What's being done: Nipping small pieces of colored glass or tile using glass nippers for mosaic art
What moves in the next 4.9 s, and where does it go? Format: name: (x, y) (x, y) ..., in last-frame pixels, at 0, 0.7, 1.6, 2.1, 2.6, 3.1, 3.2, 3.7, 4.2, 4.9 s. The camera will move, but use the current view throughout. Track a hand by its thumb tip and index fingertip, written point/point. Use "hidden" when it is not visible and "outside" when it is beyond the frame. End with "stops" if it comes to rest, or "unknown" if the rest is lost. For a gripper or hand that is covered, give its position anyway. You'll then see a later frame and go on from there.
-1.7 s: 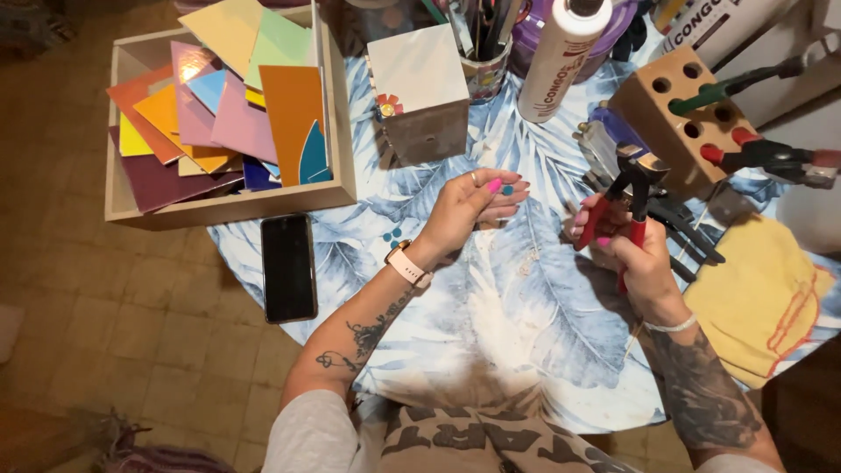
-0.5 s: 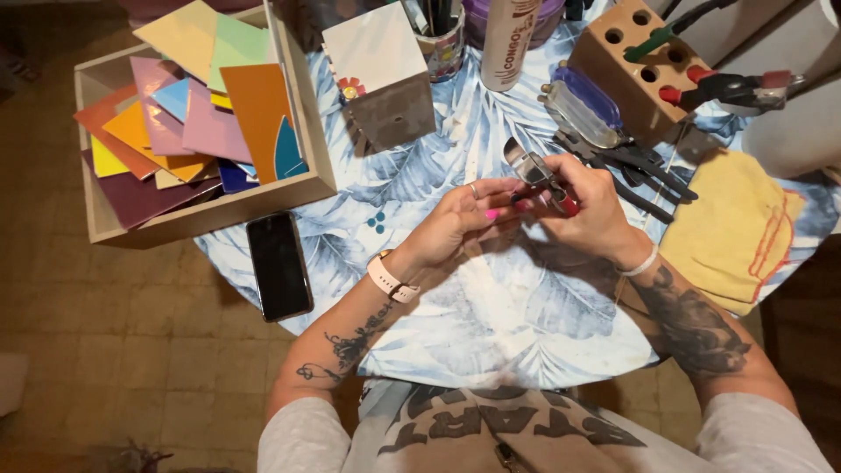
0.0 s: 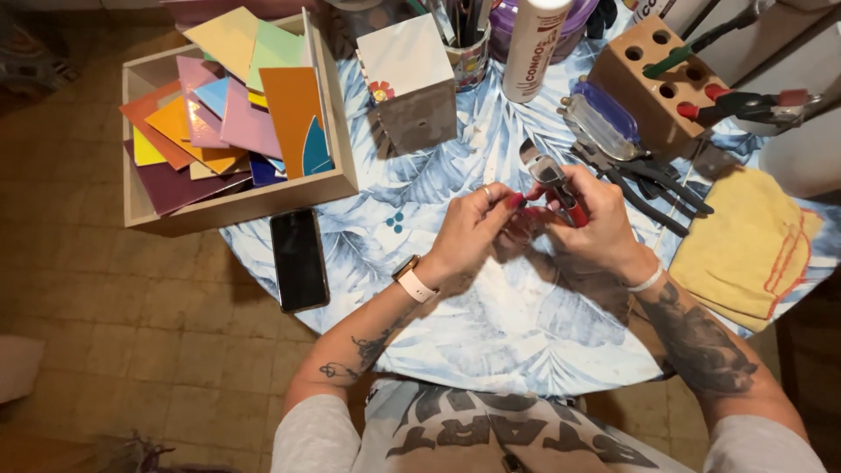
red-handled tile nippers: (555, 185) (585, 184) (562, 207) (563, 210) (567, 210) stops
small teal tile piece: (523, 202) hidden (513, 184) (514, 190) (517, 192) (522, 192) (522, 192) (522, 195) stops
left hand: (512, 198)/(522, 207) (504, 184)/(509, 201) (507, 182)/(508, 196) (509, 184)/(510, 197) (507, 187)/(509, 202) (515, 184)/(516, 200) (515, 185)/(515, 201) (517, 189)/(506, 207) stops
right hand: (526, 211)/(538, 188) (556, 204)/(562, 192) (579, 233)/(567, 197) (579, 236)/(567, 200) (587, 237)/(570, 205) (591, 234)/(573, 198) (592, 236)/(575, 199) (593, 237)/(577, 207) (590, 236)/(575, 206) (589, 236)/(577, 215)

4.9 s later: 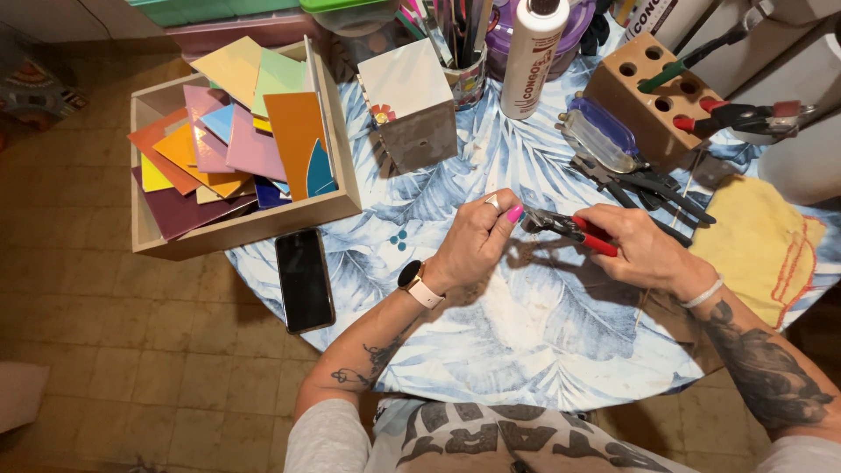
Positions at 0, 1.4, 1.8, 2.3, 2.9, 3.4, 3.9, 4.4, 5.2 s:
red-handled tile nippers: (570, 227) (568, 229) (570, 225) (568, 224) (561, 224) (561, 224) (574, 198) (580, 203) (565, 198)
left hand: (516, 208)/(509, 225) (517, 208)/(516, 226) (515, 206)/(514, 223) (512, 204)/(514, 221) (508, 201)/(511, 218) (509, 202)/(512, 218) (512, 199)/(520, 218) (526, 210)/(537, 222) (496, 197)/(498, 222)
right hand: (589, 249)/(576, 228) (590, 249)/(571, 230) (594, 252)/(567, 214) (585, 245)/(568, 228) (583, 251)/(562, 215) (583, 251)/(561, 218) (568, 237)/(569, 204) (524, 224)/(543, 197) (566, 212)/(563, 192)

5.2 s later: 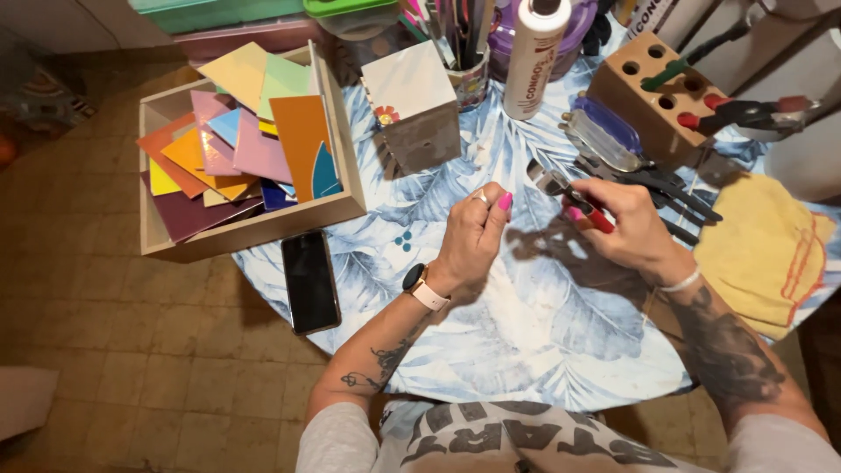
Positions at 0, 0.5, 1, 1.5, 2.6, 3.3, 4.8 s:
red-handled tile nippers: (572, 196) (559, 217) (558, 218) (557, 218) (560, 221) (557, 223) (553, 214)
left hand: (502, 194)/(504, 220) (501, 196)/(502, 220) (506, 196)/(494, 223) (506, 199)/(496, 221) (507, 201)/(499, 223) (509, 201)/(495, 224) (501, 204)/(487, 232)
right hand: (572, 209)/(569, 189) (581, 241)/(566, 212) (573, 240)/(557, 210) (573, 243)/(559, 213) (573, 244)/(559, 215) (574, 245)/(553, 211) (584, 229)/(579, 178)

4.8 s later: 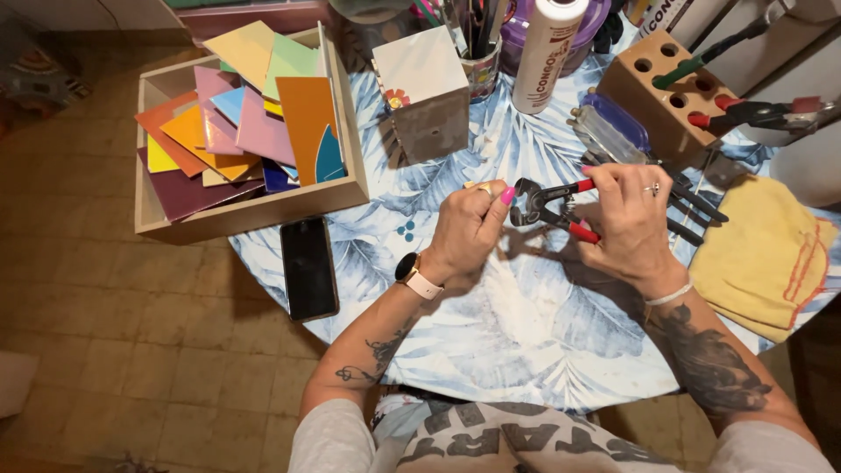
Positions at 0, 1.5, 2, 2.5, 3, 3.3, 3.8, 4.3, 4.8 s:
red-handled tile nippers: (559, 206) (553, 225) stops
left hand: (509, 192)/(493, 220) (505, 194)/(490, 215) (502, 195)/(491, 218) (499, 196)/(490, 220) (504, 199)/(491, 221) (505, 200)/(492, 221) (507, 201)/(492, 222) (506, 203)/(492, 223) (508, 209)/(495, 226)
right hand: (588, 223)/(587, 170) (565, 250)/(545, 215) (564, 250)/(544, 215) (564, 247)/(548, 223) (564, 247)/(548, 213) (565, 245)/(549, 214) (568, 248)/(550, 219) (568, 246)/(548, 216) (569, 249)/(555, 231)

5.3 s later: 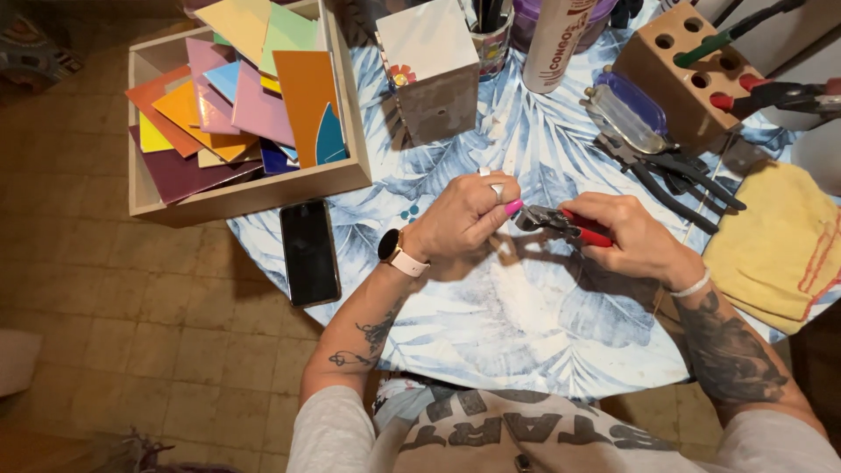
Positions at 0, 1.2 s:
red-handled tile nippers: (565, 223) (644, 166)
left hand: (514, 202)/(504, 216) (515, 174)/(527, 184)
right hand: (583, 246)/(558, 215) (630, 203)/(611, 174)

